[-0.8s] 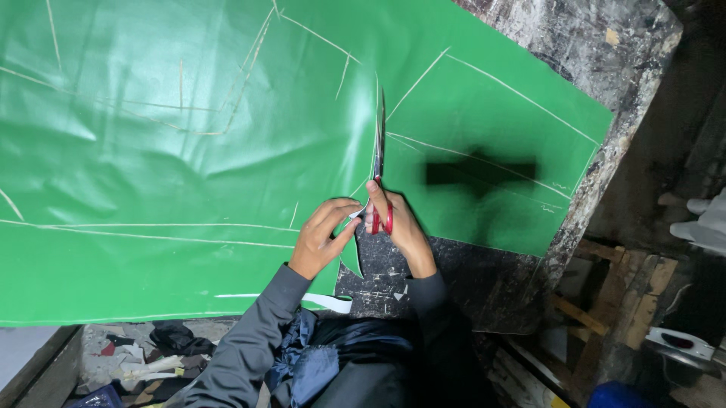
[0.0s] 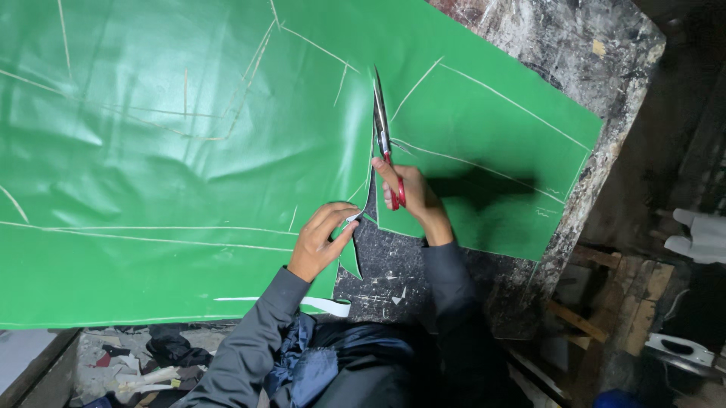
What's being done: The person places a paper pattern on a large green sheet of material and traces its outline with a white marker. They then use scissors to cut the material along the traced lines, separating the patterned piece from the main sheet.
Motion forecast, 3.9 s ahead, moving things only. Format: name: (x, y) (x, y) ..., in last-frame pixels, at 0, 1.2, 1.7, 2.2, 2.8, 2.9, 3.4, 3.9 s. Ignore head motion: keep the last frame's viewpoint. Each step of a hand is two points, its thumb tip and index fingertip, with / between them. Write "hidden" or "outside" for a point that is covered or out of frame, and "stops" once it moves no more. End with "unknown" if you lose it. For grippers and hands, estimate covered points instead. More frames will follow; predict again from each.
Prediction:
red-handled scissors: (386, 153) (412, 276) (433, 299) (469, 312) (524, 279) (524, 271) (527, 252) (530, 253)
large green sheet with traced lines: (250, 151) (287, 151) (287, 151) (287, 151) (287, 151) (287, 151) (419, 119) (428, 128)
long green pattern piece: (465, 209) (465, 209) (463, 218) (456, 223) (377, 232) stops
left hand: (355, 225)/(355, 213) (393, 151)/(385, 120) (370, 145)/(396, 111) (356, 204)/(349, 180) (471, 219)/(491, 201) (498, 224)/(506, 215) (524, 217)/(533, 207) (529, 225)/(539, 220)
right hand: (376, 162)/(386, 190) (414, 292)/(401, 315) (438, 316)/(415, 336) (473, 323)/(449, 339) (522, 291)/(510, 307) (521, 282)/(509, 299) (526, 258)/(510, 268) (521, 258)/(517, 272)

